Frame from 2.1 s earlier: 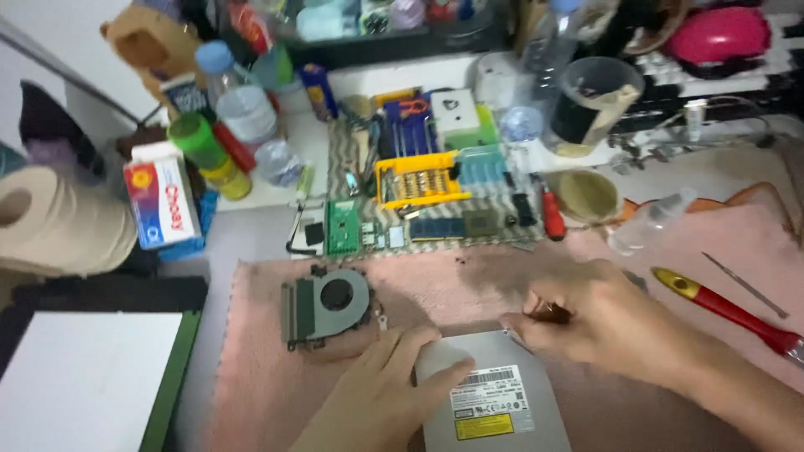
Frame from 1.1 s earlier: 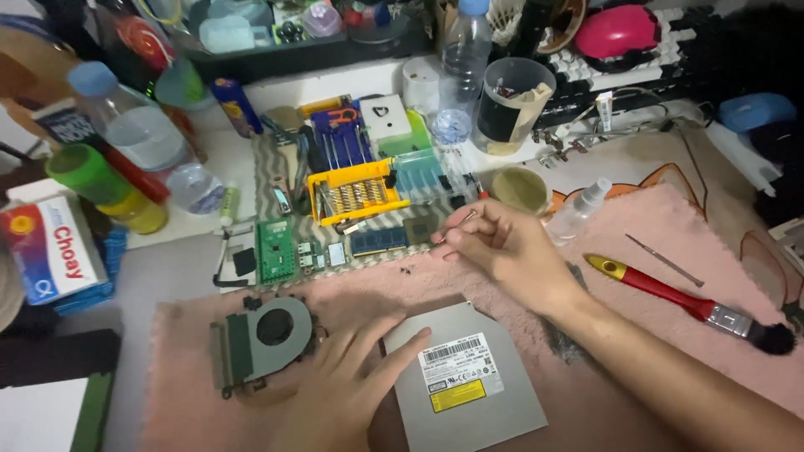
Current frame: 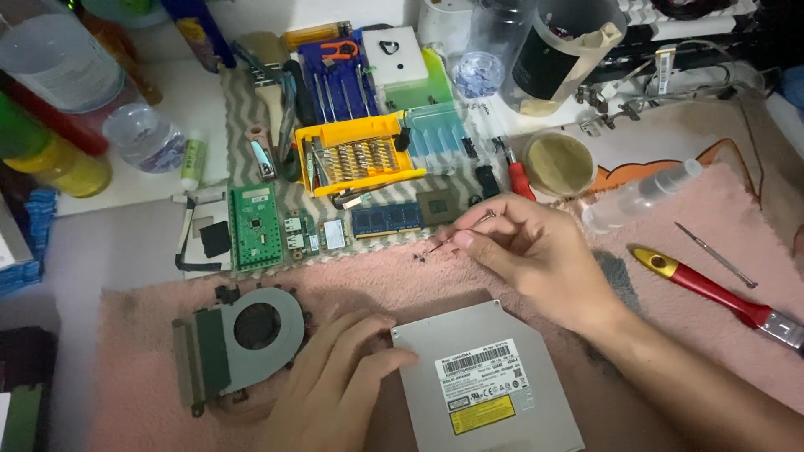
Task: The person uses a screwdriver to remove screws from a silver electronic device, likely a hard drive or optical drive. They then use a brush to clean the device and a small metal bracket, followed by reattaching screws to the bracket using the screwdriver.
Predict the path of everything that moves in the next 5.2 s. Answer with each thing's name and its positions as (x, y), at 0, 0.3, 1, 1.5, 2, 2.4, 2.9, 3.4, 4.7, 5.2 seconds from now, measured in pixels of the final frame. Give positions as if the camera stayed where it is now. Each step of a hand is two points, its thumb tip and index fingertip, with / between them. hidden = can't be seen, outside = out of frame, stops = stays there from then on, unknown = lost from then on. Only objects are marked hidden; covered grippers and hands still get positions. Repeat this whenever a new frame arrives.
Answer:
silver optical drive: (485, 389) (484, 389) (480, 392) (460, 397) (461, 398) (462, 399) (460, 399) (464, 399) (473, 398) (475, 397)
small silver precision screwdriver: (461, 232) (457, 234) (442, 290) (432, 310) (428, 317) (413, 322) (408, 319) (412, 313) (475, 259) (465, 261)
left hand: (446, 451)/(411, 358) outside/(410, 353) outside/(399, 373) outside/(383, 383) outside/(383, 388) outside/(383, 386) outside/(378, 393) outside/(377, 406) outside/(418, 380) outside/(421, 371)
right hand: (457, 248)/(450, 230) (456, 248)/(449, 230) (438, 307)/(432, 291) (431, 331)/(428, 308) (427, 339)/(424, 310) (405, 343)/(403, 320) (393, 337)/(375, 318) (414, 325)/(419, 290) (455, 262)/(455, 256) (445, 266)/(443, 254)

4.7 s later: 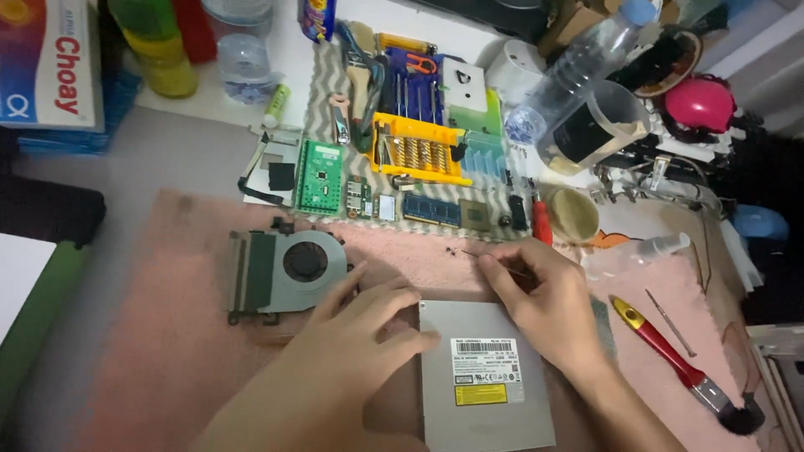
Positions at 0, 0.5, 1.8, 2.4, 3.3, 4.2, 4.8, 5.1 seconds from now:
silver optical drive: (484, 374) (483, 375) (481, 372) (479, 372) (479, 371) (471, 370) (465, 372) (463, 373)
small silver precision screwdriver: (502, 265) (495, 264) (495, 262) (491, 259) (492, 257) outside outside outside
left hand: (431, 439)/(434, 352) (418, 439)/(437, 345) (420, 378)/(436, 344) (420, 379)/(429, 344) (423, 377)/(430, 343) (416, 385)/(423, 349) (415, 411)/(422, 352) (413, 413)/(421, 353)
right hand: (486, 262)/(483, 259) (479, 262)/(476, 254) (482, 260)/(480, 256) (479, 255)/(476, 250) (481, 253)/(480, 249) outside/(472, 448) outside/(461, 451) outside/(463, 448)

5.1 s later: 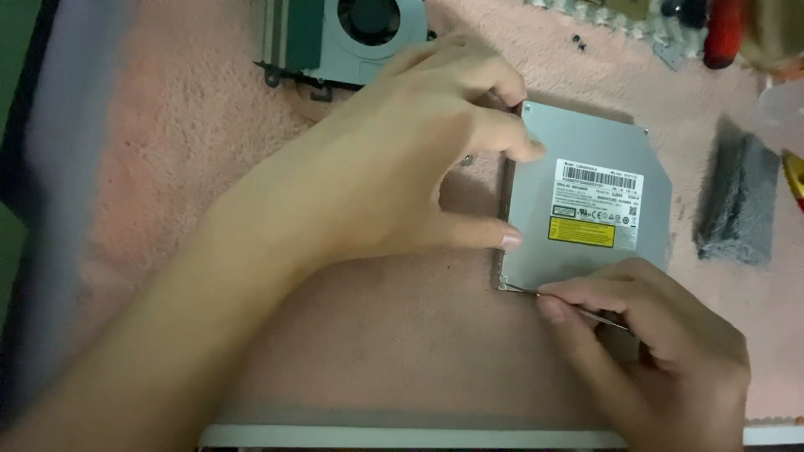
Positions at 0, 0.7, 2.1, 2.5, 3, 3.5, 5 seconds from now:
silver optical drive: (587, 203) (585, 205) (613, 204) (625, 206) (622, 205) (618, 205) (609, 206)
small silver precision screwdriver: (574, 309) (572, 306) (649, 275) (640, 253) (589, 276) (584, 272) (585, 269)
left hand: (502, 245)/(526, 174) (495, 294)/(528, 170) (516, 288)/(553, 253) (523, 270)/(549, 258) (523, 276)/(541, 259) (514, 284)/(534, 257) (518, 274)/(504, 292)
right hand: (550, 300)/(553, 295) (545, 299)/(551, 295) (603, 283)/(609, 269) (610, 263)/(574, 250) (546, 294)/(575, 269) (547, 284)/(575, 265) (550, 279)/(579, 268)

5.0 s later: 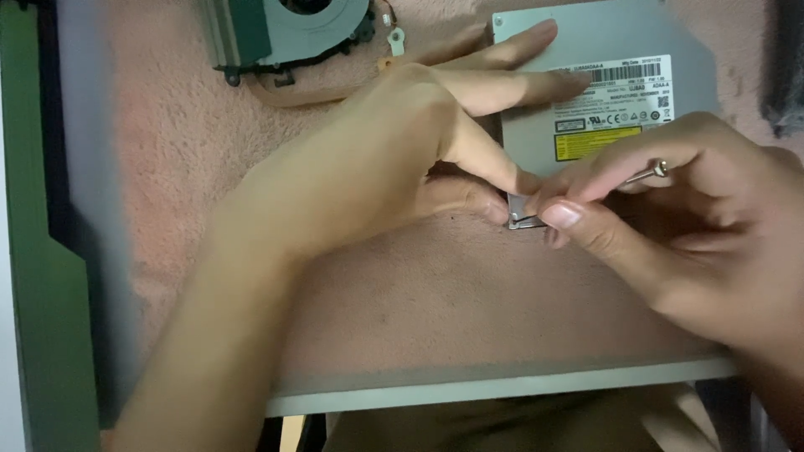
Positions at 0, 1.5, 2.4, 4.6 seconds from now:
small silver precision screwdriver: (597, 192) (570, 200) (588, 190) hidden
left hand: (519, 216)/(505, 238) (524, 222)/(540, 237) (526, 223)/(543, 232) (526, 224)/(519, 242)
right hand: (559, 214)/(588, 193) (521, 215)/(528, 220) (533, 206)/(526, 230) unknown

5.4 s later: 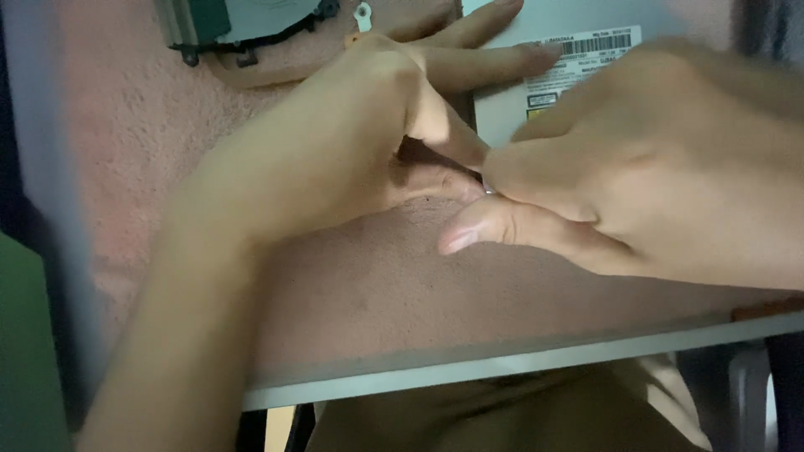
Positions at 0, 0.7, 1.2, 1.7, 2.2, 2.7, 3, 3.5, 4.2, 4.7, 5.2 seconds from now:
silver optical drive: (568, 68) (530, 78) (532, 33) (573, 23) (611, 82) (662, 93) (748, 88) (623, 107) (717, 104) (741, 96) (757, 62)
small silver precision screwdriver: hidden hidden hidden hidden hidden (717, 114) (726, 115) (743, 117) (767, 119) stops
left hand: (497, 204)/(533, 206) (489, 170)/(478, 225) (498, 186)/(516, 222) (498, 220)/(526, 195) (521, 227)/outside (527, 228)/outside (610, 153)/(782, 60) (677, 134)/(641, 57) (766, 164)/(760, 56) (785, 166)/(775, 42) (774, 141)/(788, 10)

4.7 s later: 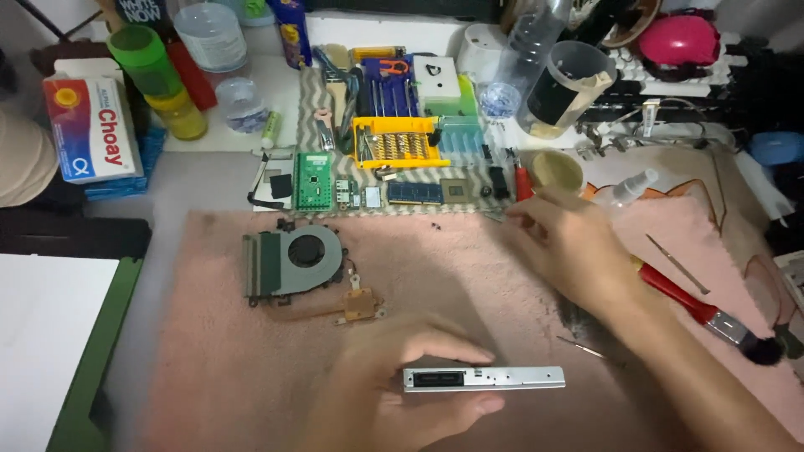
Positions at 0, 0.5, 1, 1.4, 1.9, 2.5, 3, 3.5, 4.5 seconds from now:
silver optical drive: (484, 379) (483, 370) (475, 372) (479, 378) (479, 384) (481, 371) (426, 331) (417, 329) (429, 339)
small metal bracket: (494, 216) (498, 266) (498, 366) (496, 371) (502, 379) (546, 331) (549, 364) (536, 366) hidden
red and yellow paintbrush: (697, 306) (697, 306) (697, 306) (697, 306) (697, 306) (697, 306) (697, 306) (759, 316) outside
left hand: (502, 407)/(488, 363) (495, 397)/(483, 357) (494, 398)/(483, 359) (496, 400)/(481, 369) (496, 407)/(483, 375) (487, 391)/(480, 344) (399, 288)/(389, 268) (406, 300)/(399, 274) (556, 391)/(555, 411)
right hand: (514, 226)/(510, 217) (510, 275)/(506, 268) (525, 366)/(522, 367) (514, 373)/(518, 373) (527, 378)/(525, 376) (561, 336)/(562, 335) (559, 369)/(558, 366) (732, 338)/(721, 289) (706, 426)/(671, 408)

